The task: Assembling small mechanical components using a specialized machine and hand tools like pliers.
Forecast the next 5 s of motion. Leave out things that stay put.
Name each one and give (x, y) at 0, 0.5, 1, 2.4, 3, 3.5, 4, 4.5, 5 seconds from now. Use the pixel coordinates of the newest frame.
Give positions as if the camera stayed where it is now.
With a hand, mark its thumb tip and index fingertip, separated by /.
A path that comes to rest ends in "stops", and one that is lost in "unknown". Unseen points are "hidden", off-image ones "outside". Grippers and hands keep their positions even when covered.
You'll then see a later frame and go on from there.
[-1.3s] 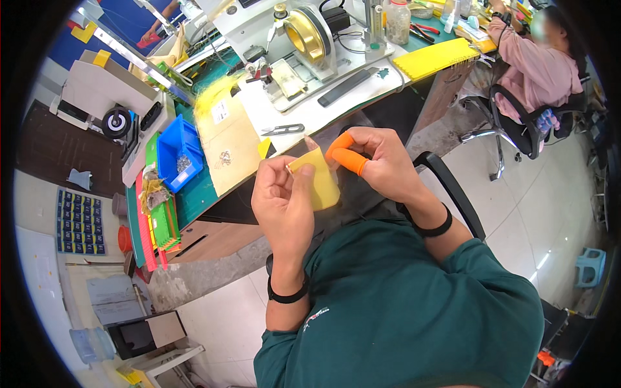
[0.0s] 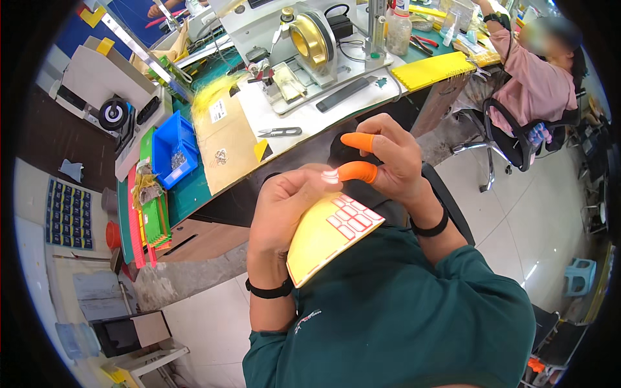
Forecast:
yellow label sheet: (328, 233) (329, 237) (350, 219) (239, 192) (219, 196) (217, 217) (234, 230) (244, 224) (253, 222)
small red-bordered white sticker: (331, 175) (333, 172) (328, 159) (440, 71) (443, 69) hidden hidden hidden hidden
brown paper envelope: (225, 140) (225, 140) (225, 140) (225, 140) (225, 140) (225, 140) (221, 139) (221, 124) (222, 139)
left hand: (325, 175)/(337, 183) (329, 173)/(334, 179) (324, 165)/(319, 167) (228, 187)/(212, 165) (200, 191)/(193, 201) (198, 212)/(192, 204) (215, 221)/(212, 215) (224, 216)/(222, 212) (234, 214)/(233, 211)
right hand: (342, 175)/(351, 140) (345, 168)/(349, 124) (339, 159)/(334, 151) (444, 67)/(453, 60) (444, 71)/(447, 63) (277, 182)/(266, 154) (245, 177)/(240, 169) (243, 148)/(237, 142) (253, 169)/(247, 165)

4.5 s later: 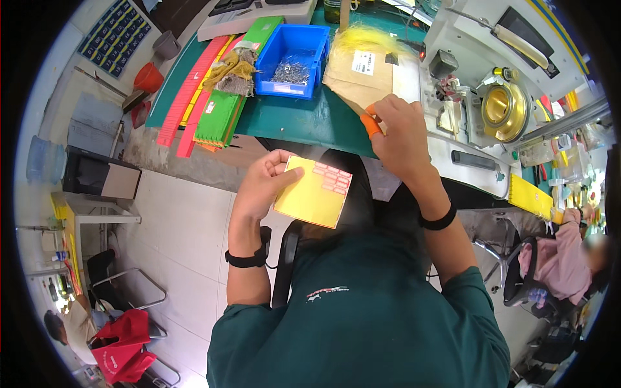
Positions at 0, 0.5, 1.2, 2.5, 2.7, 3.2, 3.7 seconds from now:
yellow label sheet: (313, 191) (321, 193) (304, 142) (254, 136) hidden hidden hidden
brown paper envelope: (363, 81) (353, 95) (354, 91) (356, 89) (356, 89) (352, 98) (364, 89)
left hand: (300, 169)/(299, 162) (309, 173)/(308, 167) (284, 131)/(280, 134) (260, 134)/(262, 138) (255, 134)/(257, 135) (244, 139)/(247, 140) (285, 179)/(281, 185)
right hand: (370, 126)/(371, 117) (361, 149)/(361, 143) (369, 138)/(364, 134) (366, 147)/(360, 141) (361, 147)/(364, 148) (358, 160)/(358, 156) (364, 187)/(378, 161)

